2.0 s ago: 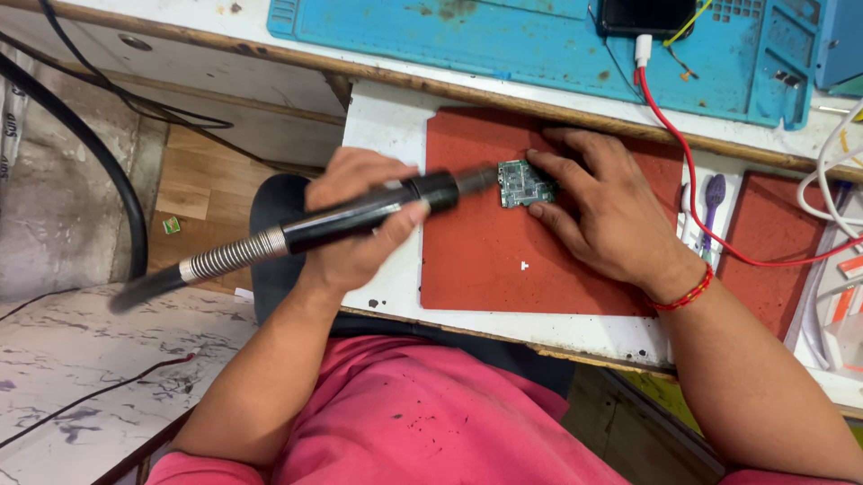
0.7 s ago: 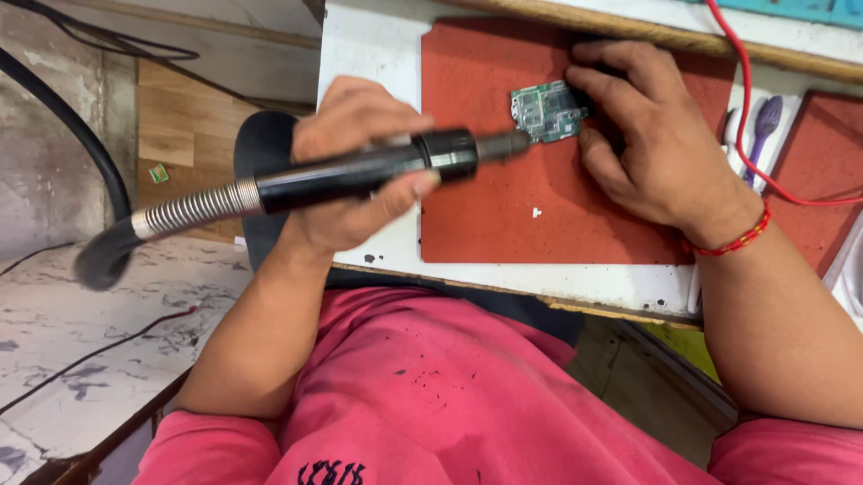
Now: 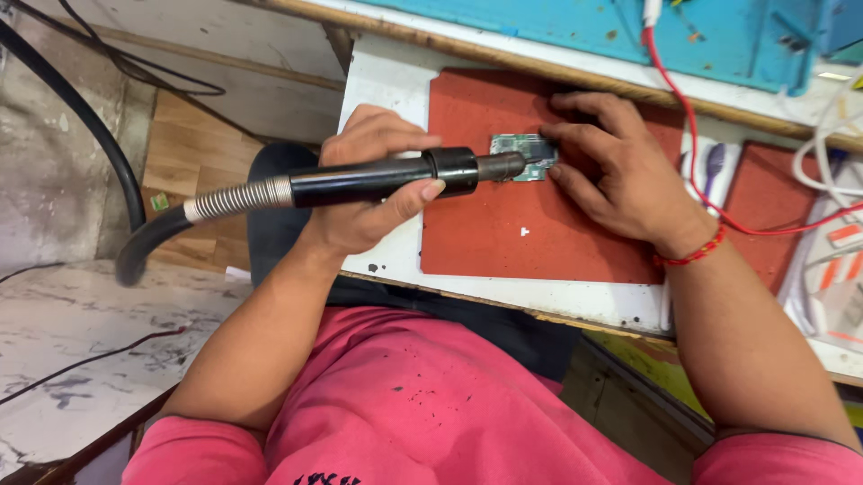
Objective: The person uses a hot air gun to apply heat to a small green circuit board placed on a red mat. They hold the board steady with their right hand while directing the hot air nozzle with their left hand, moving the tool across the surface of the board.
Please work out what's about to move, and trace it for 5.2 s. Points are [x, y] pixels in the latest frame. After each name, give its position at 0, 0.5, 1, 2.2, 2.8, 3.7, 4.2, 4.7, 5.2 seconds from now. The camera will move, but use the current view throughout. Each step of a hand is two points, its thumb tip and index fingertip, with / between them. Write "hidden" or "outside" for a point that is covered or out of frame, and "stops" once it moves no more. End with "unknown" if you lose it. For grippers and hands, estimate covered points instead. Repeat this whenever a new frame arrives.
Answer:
black hot air gun: [361, 182] [363, 177] [365, 169] [353, 178] [354, 165] [353, 175] [356, 173] [354, 181] [361, 186]
small green circuit board: [525, 155] [521, 152] [518, 150] [521, 143] [522, 145] [535, 147] [535, 147] [533, 144] [533, 138]
left hand: [438, 191]/[432, 148] [437, 183]/[432, 141] [437, 167]/[422, 121] [427, 176]/[423, 137] [424, 168]/[421, 135] [427, 176]/[420, 137] [428, 179]/[423, 139] [428, 192]/[425, 145] [433, 195]/[429, 145]
right hand: [556, 170]/[548, 126] [553, 166]/[545, 122] [550, 164]/[542, 117] [530, 194]/[566, 156] [548, 181]/[522, 108] [552, 173]/[539, 117] [555, 171]/[539, 116] [554, 171]/[536, 116] [547, 170]/[537, 111]

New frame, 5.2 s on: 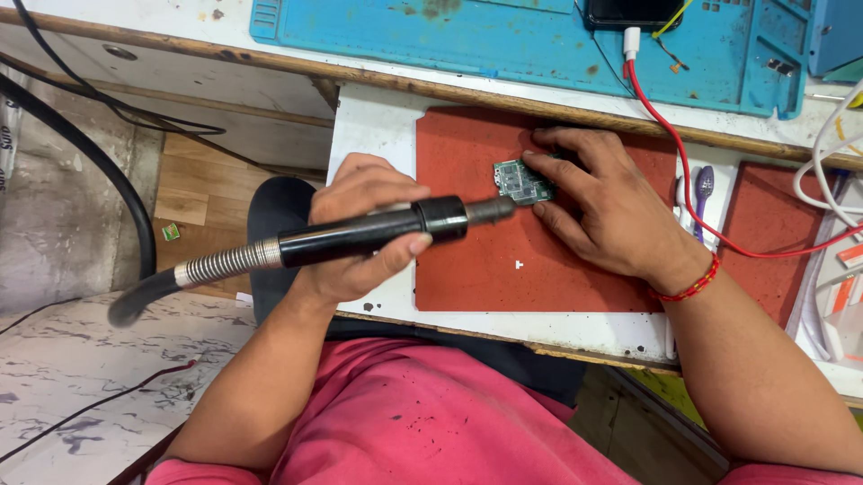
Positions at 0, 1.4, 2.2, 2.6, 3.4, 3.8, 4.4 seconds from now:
black hot air gun: [353, 236] [353, 235] [352, 230] [339, 217] [348, 227] [347, 222] [343, 216]
small green circuit board: [525, 181] [526, 180] [525, 180] [526, 182] [519, 167] [513, 164] [503, 196]
left hand: [426, 243]/[420, 193] [425, 246]/[421, 199] [420, 226]/[412, 185] [416, 220]/[407, 177] [420, 237]/[412, 188] [416, 218]/[406, 177] [417, 216]/[407, 176]
right hand: [540, 210]/[527, 155] [544, 207]/[533, 147] [548, 210]/[531, 150] [549, 206]/[528, 149] [544, 191]/[540, 136] [552, 180]/[536, 134] [534, 208]/[525, 168]

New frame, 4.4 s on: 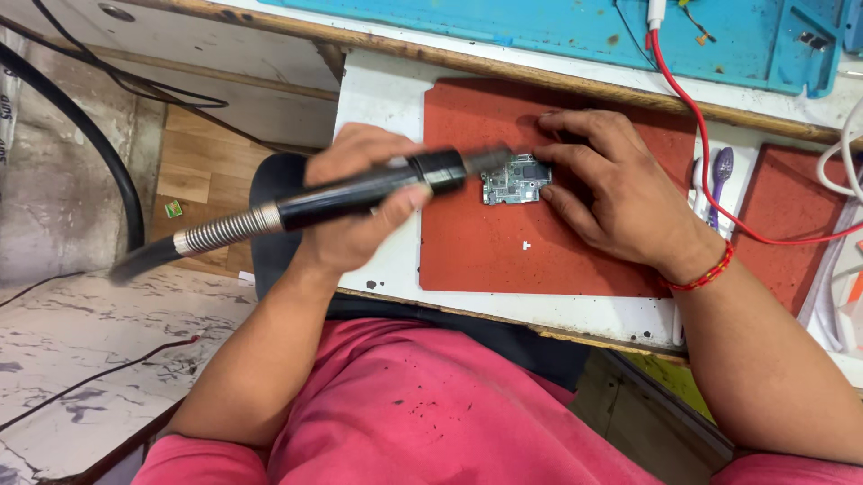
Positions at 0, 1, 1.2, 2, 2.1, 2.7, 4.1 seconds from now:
small green circuit board: [515, 179] [515, 185] [515, 184] [530, 169] stops
left hand: [427, 196]/[417, 155] [433, 198]/[425, 157] [431, 190]/[420, 148] [428, 222]/[425, 179] [422, 192]/[409, 151] [422, 215]/[422, 180] [426, 223]/[424, 177]

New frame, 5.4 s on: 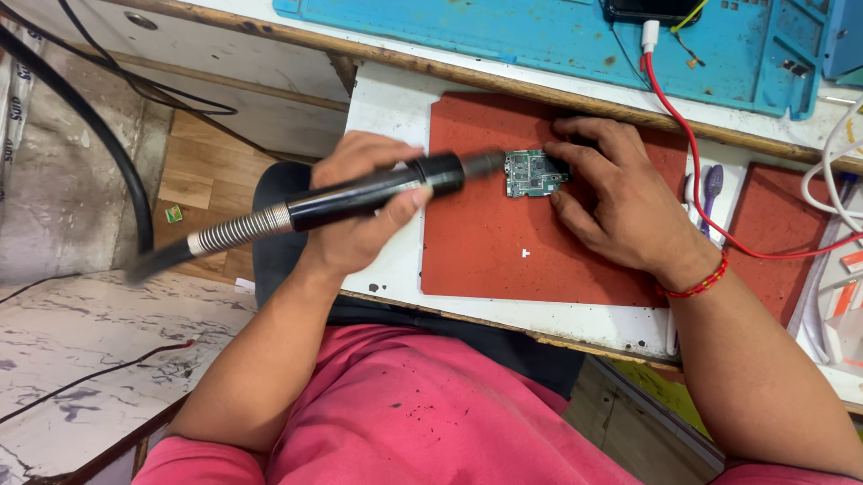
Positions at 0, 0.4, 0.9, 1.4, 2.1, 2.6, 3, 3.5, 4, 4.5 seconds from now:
black hot air gun: [356, 197] [360, 210] [366, 215] [363, 212] [365, 211] [366, 212] [355, 196] stops
left hand: [428, 194]/[417, 154] [433, 217]/[429, 176] [438, 228]/[434, 185] [433, 220]/[430, 180] [438, 220]/[433, 177] [437, 223]/[433, 179] [428, 192]/[417, 156] [430, 203]/[424, 166] [427, 198]/[417, 160] [432, 199]/[424, 163]

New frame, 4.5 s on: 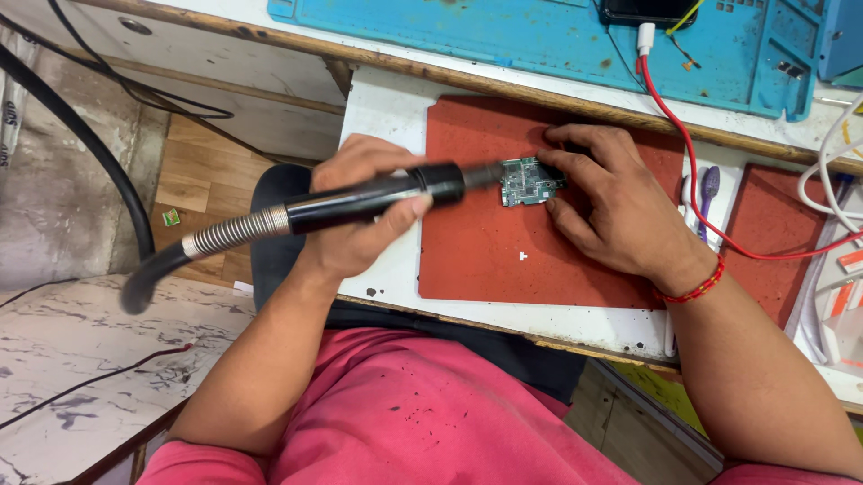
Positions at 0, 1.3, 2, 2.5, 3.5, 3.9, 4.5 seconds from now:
left hand: [429, 203]/[421, 167] [436, 222]/[429, 179] [428, 207]/[422, 173] [430, 212]/[431, 174] [425, 198]/[421, 168] [429, 223]/[426, 179] [424, 193]/[411, 156]

